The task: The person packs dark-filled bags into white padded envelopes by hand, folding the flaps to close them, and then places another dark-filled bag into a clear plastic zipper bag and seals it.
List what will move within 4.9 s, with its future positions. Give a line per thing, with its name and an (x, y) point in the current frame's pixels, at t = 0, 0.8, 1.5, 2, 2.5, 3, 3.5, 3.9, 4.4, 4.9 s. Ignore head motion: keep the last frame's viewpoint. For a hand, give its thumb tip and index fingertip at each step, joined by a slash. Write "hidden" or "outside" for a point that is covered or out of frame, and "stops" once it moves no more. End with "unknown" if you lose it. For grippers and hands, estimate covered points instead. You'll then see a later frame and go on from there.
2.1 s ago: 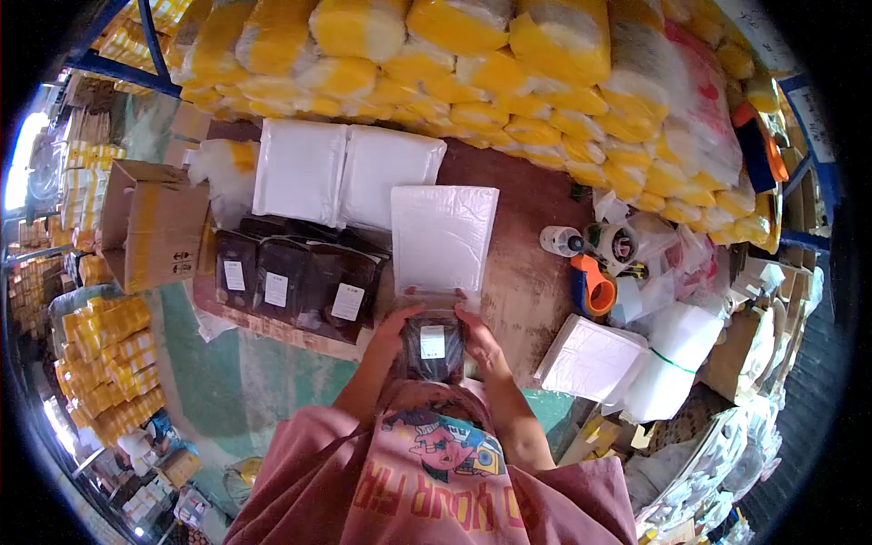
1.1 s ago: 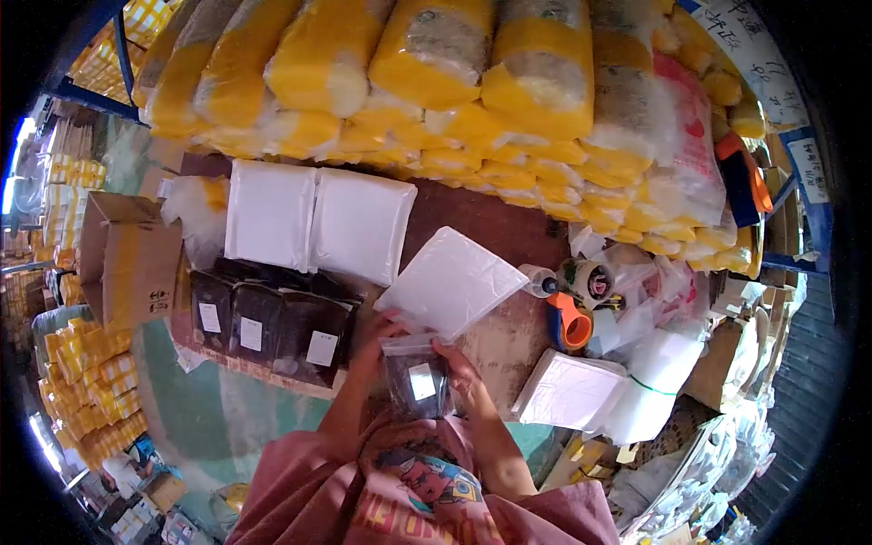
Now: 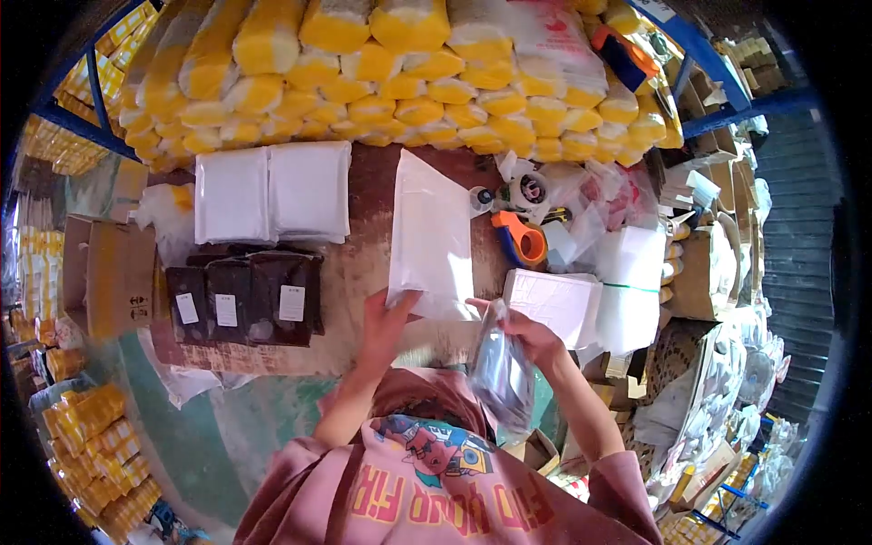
white padded envelope: (431, 238) (473, 284) (469, 284) (487, 302) (524, 303) (514, 291) (516, 277) (524, 285) (531, 264) (520, 250)
clear zipper bag with dark contents and white label: (501, 372) (500, 420) (511, 410) (525, 419) (520, 392) (502, 397) (503, 381) (507, 387) (508, 387) (503, 377)
left hand: (415, 294)/(418, 286) (468, 367)/(473, 352) (481, 395)/(469, 397) (499, 428)/(480, 411) (488, 347)/(486, 339) (451, 341)/(453, 324) (476, 351)/(475, 332) (486, 359)/(483, 322) (499, 363)/(496, 335) (491, 349)/(488, 326)
right hand: (503, 325)/(476, 304) (508, 380)/(500, 352) (523, 364)/(520, 352) (550, 375)/(547, 357) (563, 344)/(559, 330) (545, 363)/(543, 338) (540, 350)/(536, 327) (540, 357)/(545, 326) (545, 360)/(545, 323) (535, 346)/(531, 327)

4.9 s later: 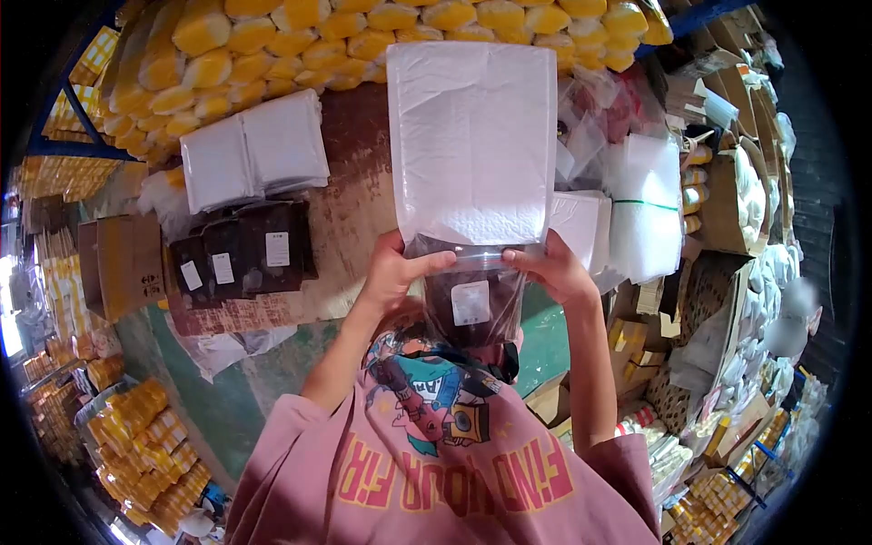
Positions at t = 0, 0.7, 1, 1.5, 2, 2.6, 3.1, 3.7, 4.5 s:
white padded envelope: (471, 147) (443, 147) (442, 142) (451, 158) (464, 153) (445, 179) (474, 200) (452, 177) (440, 193)
clear zipper bag with dark contents and white label: (473, 294) (465, 293) (465, 292) (469, 298) (473, 296) (460, 287) (472, 291) (446, 323) (430, 315)
left hand: (450, 260)/(447, 236) (401, 246)/(403, 230) (385, 244)/(392, 235) (440, 275)/(436, 254) (463, 265)/(456, 228) (440, 241)/(441, 237) (470, 256)/(469, 244) (415, 258)/(414, 244) (419, 273)/(409, 233)
right hand: (507, 256)/(505, 237) (497, 251)/(488, 233) (495, 252)/(487, 234) (502, 259)/(500, 240) (513, 266)/(509, 239) (472, 263)/(472, 242) (491, 264)/(488, 255) (472, 284)/(477, 263) (463, 278)/(462, 268)

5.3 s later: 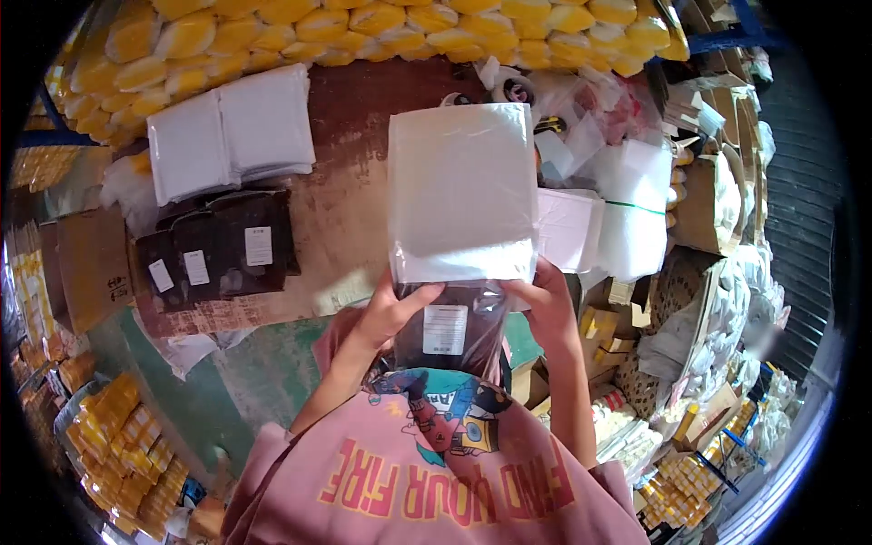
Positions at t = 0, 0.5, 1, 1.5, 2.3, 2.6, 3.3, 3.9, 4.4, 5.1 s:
white padded envelope: (462, 195) (464, 205) (463, 212) (438, 247) (420, 266) (418, 270) (430, 237) (420, 255) (411, 168) (405, 223)
clear zipper bag with dark contents and white label: (450, 327) (450, 336) (453, 343) (435, 350) hidden hidden hidden hidden hidden hidden
left hand: (436, 287)/(431, 253) (424, 301)/(418, 269) (429, 312)/(417, 268) (416, 297)/(416, 289) (390, 278)/(395, 282) (378, 292)/(381, 276) (399, 251)/(398, 234) (379, 285)/(389, 269) (356, 204)/(366, 189) (358, 297)/(361, 287)
right hand: (506, 280)/(501, 262) (512, 305)/(502, 300) (480, 284)/(476, 256) (455, 307)/(449, 286) (445, 272)/(435, 278) (473, 292)/(465, 279) (474, 253)/(473, 252) (468, 290)/(463, 285) (471, 199)/(462, 187) (451, 273)/(441, 268)

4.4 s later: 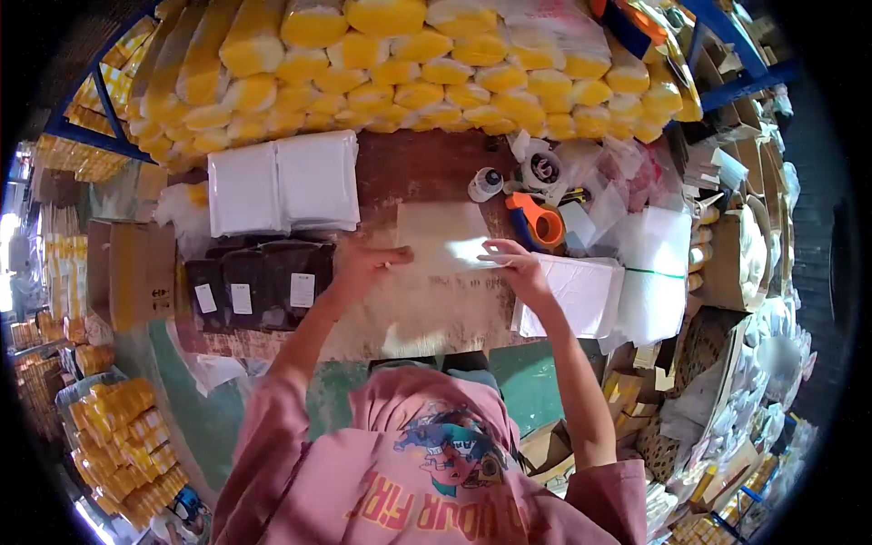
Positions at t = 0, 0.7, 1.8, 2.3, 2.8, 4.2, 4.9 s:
white padded envelope: (444, 237) (437, 284) stops
white adhesive backing strip: hidden (432, 339) (542, 402) (129, 301) hidden hidden hidden
left hand: (393, 266)/(403, 253) (388, 347)/(391, 338) (509, 390)/(506, 383) (110, 332)/(108, 326) (102, 290)/(107, 294) (361, 457)/(344, 458) (417, 312)/(400, 292)
right hand: (494, 269)/(486, 257) (475, 333)/(467, 328) (464, 385)/(463, 386) (469, 402)/(467, 402) (459, 420)/(458, 418) (595, 407)/(579, 420) (455, 314)/(465, 299)

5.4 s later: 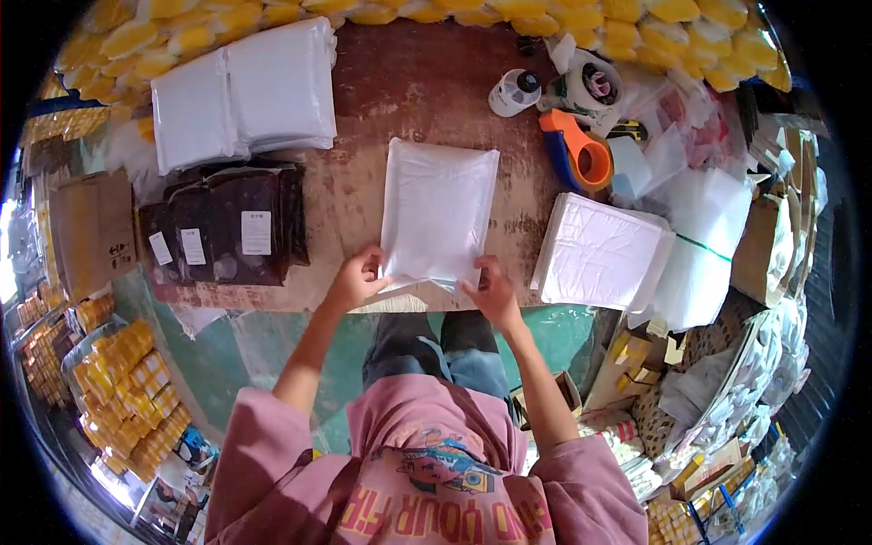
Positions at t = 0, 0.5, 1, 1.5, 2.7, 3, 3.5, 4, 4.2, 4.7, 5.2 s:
white padded envelope: (437, 215) (437, 217) (437, 215) (436, 239) stops
left hand: (391, 282)/(382, 256) (412, 286)/(420, 289) (414, 285)/(418, 289) (411, 314)/(412, 316) (410, 285)/(388, 267) (392, 294)/(392, 293) (384, 306)/(384, 302) (377, 304)/(378, 298) (372, 308)/(374, 299) (417, 308)/(408, 293) (399, 355)/(405, 342)
right hand: (464, 281)/(480, 265) (447, 291)/(439, 295) (449, 288)/(441, 290) (439, 316)/(432, 318) (422, 314)/(420, 318) (423, 315)/(418, 319) (430, 321)/(433, 308) (392, 364)/(397, 358) (446, 321)/(448, 319) (426, 273)/(416, 250) (432, 270)/(419, 247)

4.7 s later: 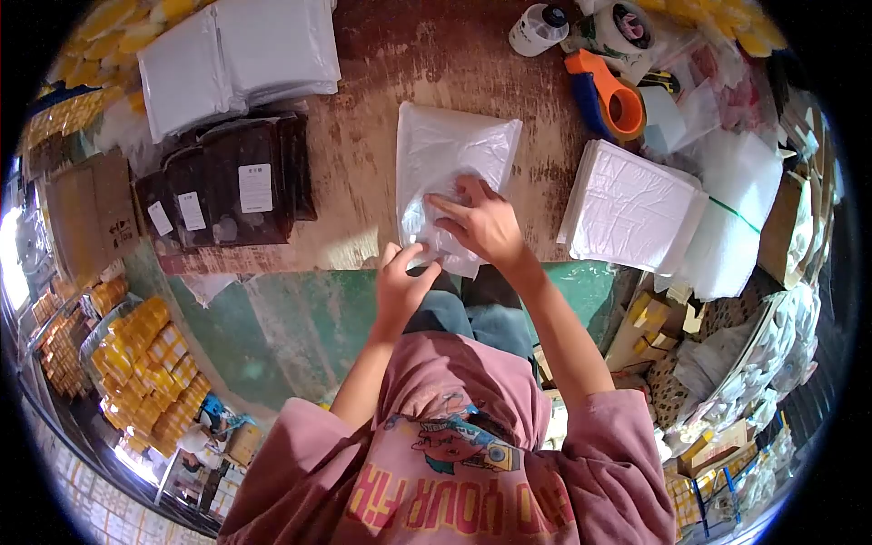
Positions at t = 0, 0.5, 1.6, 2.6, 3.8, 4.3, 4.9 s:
white padded envelope: (454, 184) (451, 186) (452, 189) (451, 180) (450, 161) stops
left hand: (435, 262)/(425, 246) (416, 314)/(422, 300) (382, 260)/(393, 238) (388, 248)/(396, 243) (389, 220)/(391, 211) (391, 218)/(393, 213) (393, 202)/(390, 202)
right hand: (445, 224)/(433, 198) (451, 221)/(436, 195) (505, 261)/(496, 237) (501, 255)/(491, 239) (503, 227)/(503, 216) (508, 232)/(513, 227) (501, 214)/(505, 211)

